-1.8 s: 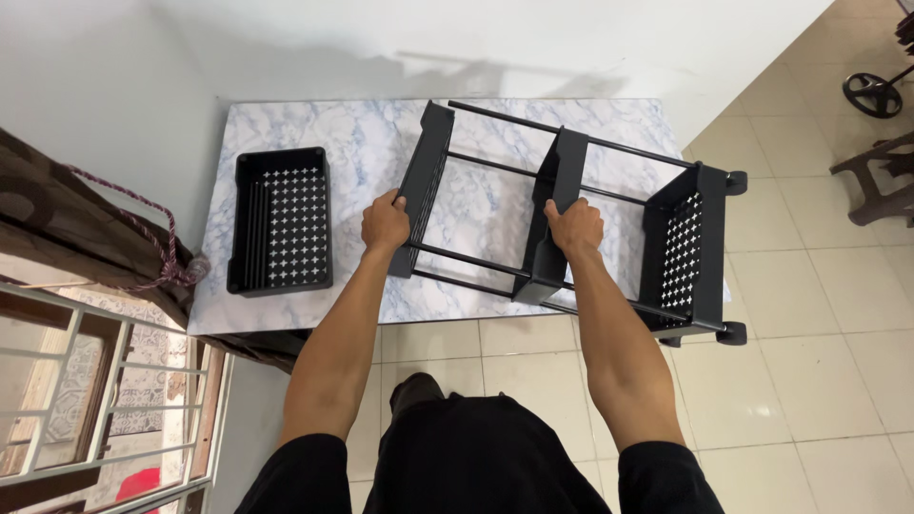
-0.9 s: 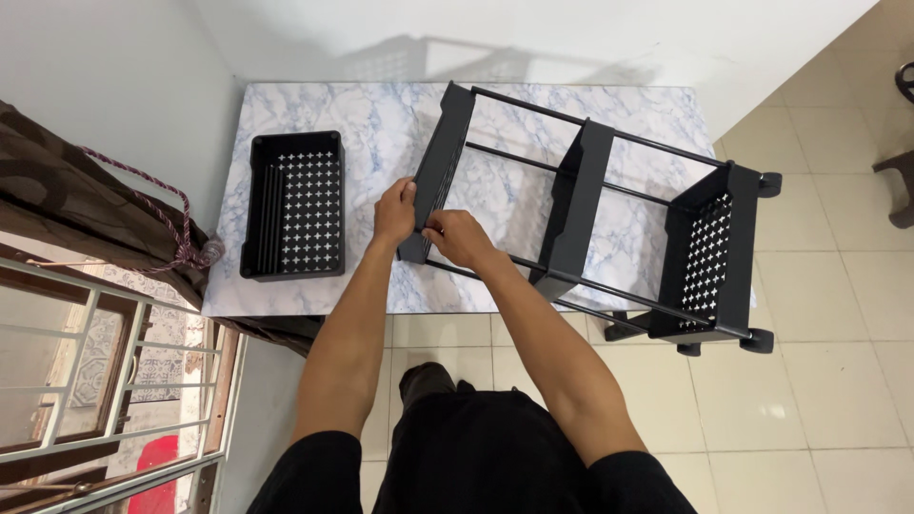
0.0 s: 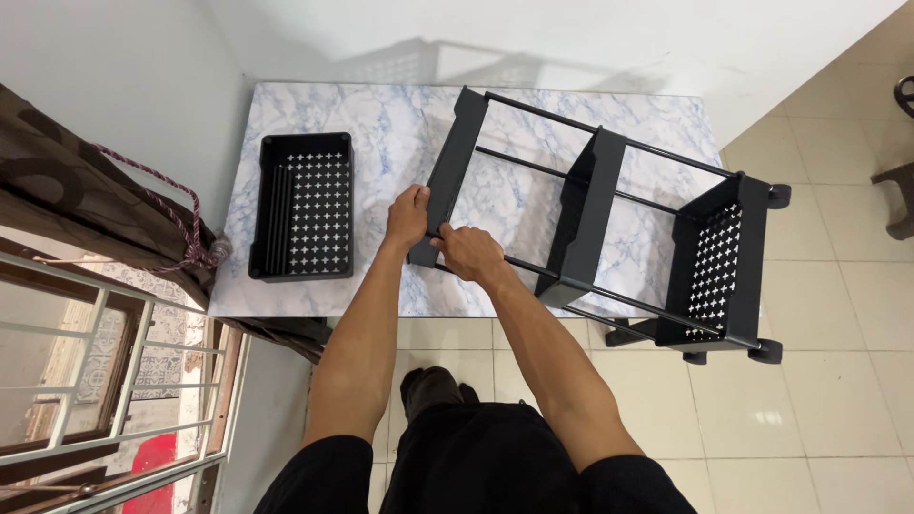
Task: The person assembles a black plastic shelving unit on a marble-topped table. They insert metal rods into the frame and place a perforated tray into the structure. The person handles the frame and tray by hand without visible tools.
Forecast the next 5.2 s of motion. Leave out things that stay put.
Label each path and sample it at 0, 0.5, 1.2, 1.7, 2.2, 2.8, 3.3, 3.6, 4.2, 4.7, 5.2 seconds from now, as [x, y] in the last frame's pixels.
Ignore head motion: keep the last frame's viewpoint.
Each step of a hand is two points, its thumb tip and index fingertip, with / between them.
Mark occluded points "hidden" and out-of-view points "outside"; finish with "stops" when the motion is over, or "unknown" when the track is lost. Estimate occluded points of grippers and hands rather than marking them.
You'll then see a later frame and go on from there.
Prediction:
black perforated plastic tray: [448, 173] [450, 170] [449, 173] [444, 175] [438, 176] [404, 171] [394, 156] [374, 177] [375, 258] [337, 229] [337, 235]
left hand: [425, 187]/[427, 195] [426, 186]/[428, 193] [424, 189]/[427, 197] [416, 188]/[419, 191] [410, 195]/[413, 202] [394, 201]/[392, 204] [359, 247]/[352, 225] [314, 265]/[314, 250] [310, 266]/[323, 228] [287, 223]/[297, 214] [277, 238]/[288, 214]
right hand: [434, 241]/[450, 242] [435, 241]/[451, 244] [431, 241]/[450, 245] [432, 244]/[453, 249] [429, 242]/[452, 241] [443, 219]/[458, 210] [437, 174]/[473, 164] [437, 211]/[481, 196] [448, 239]/[445, 234] [366, 291]/[389, 261] [379, 296]/[383, 278]

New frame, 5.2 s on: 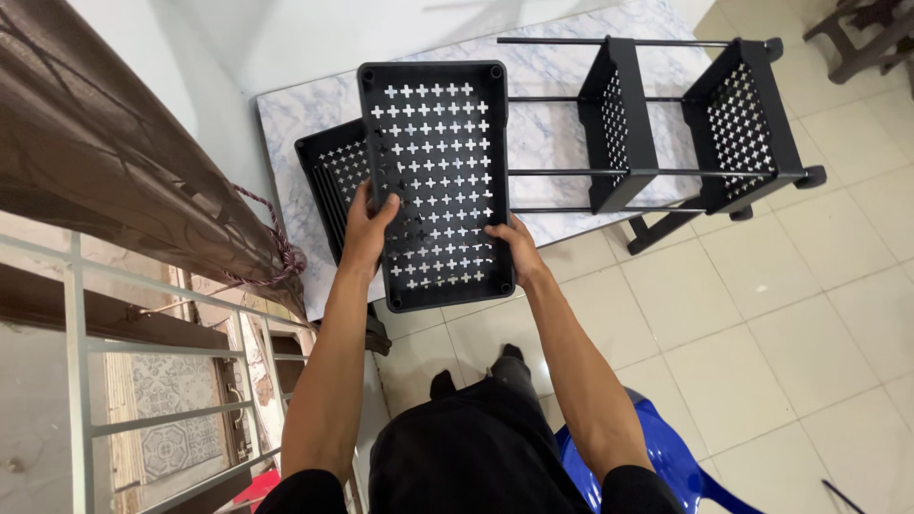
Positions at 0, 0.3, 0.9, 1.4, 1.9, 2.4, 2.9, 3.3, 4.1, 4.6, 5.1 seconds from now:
black wheeled shelf frame with rods: [636, 128] [636, 128] [636, 128] [636, 128] [636, 128] [636, 128] [636, 128] [636, 128] [636, 128] [636, 128] [678, 136]
black perforated plastic tray: [438, 184] [437, 176] [425, 153] [381, 176] [348, 179] [350, 180] [350, 183] [347, 182] [352, 155] stops
black perforated tray holding rods: [337, 178] [337, 178] [337, 178] [337, 178] hidden hidden hidden hidden [359, 173] [351, 162] [351, 162]
left hand: [398, 197]/[385, 178] [416, 234]/[390, 180] [472, 206]/[419, 155] [389, 244]/[353, 210] [325, 230]/[322, 238] [318, 221]/[316, 229] [321, 227]/[317, 230] [314, 231]/[317, 239] [305, 187]/[324, 200] [384, 147]/[363, 131] [613, 183]/[609, 177]
right hand: [490, 230]/[483, 216] [489, 205]/[477, 205] [452, 179]/[444, 187] [442, 185]/[434, 187] [413, 208]/[404, 178] [409, 213]/[404, 186] [413, 212]/[408, 190] [407, 204]/[414, 203] [452, 218]/[456, 213] [603, 221]/[589, 224] [680, 186]/[686, 192]

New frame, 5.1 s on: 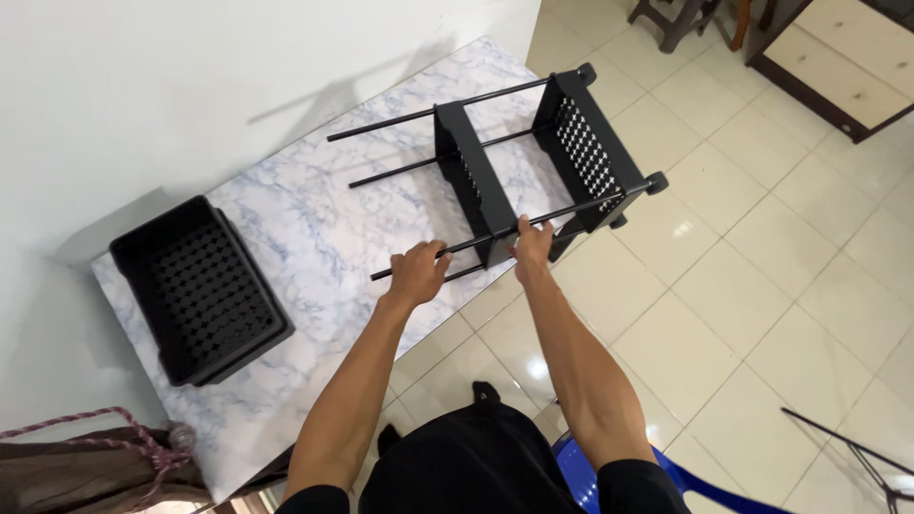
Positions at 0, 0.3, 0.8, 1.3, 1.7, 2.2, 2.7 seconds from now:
black wheeled shelf frame with rods: [500, 174] [507, 165] [492, 148] [468, 147] [461, 149] [448, 155] [429, 139]
left hand: [447, 254]/[443, 247] [455, 247]/[456, 248] [460, 246]/[459, 241] [447, 246]/[446, 251] [440, 258]/[432, 260] [417, 273]/[409, 287] [359, 245]/[309, 239]
right hand: [525, 218]/[536, 217] [523, 209]/[533, 207] [521, 182]/[526, 180] [500, 177]/[505, 174] [493, 175]/[505, 168] [452, 202]/[474, 174] [438, 161]/[456, 147]

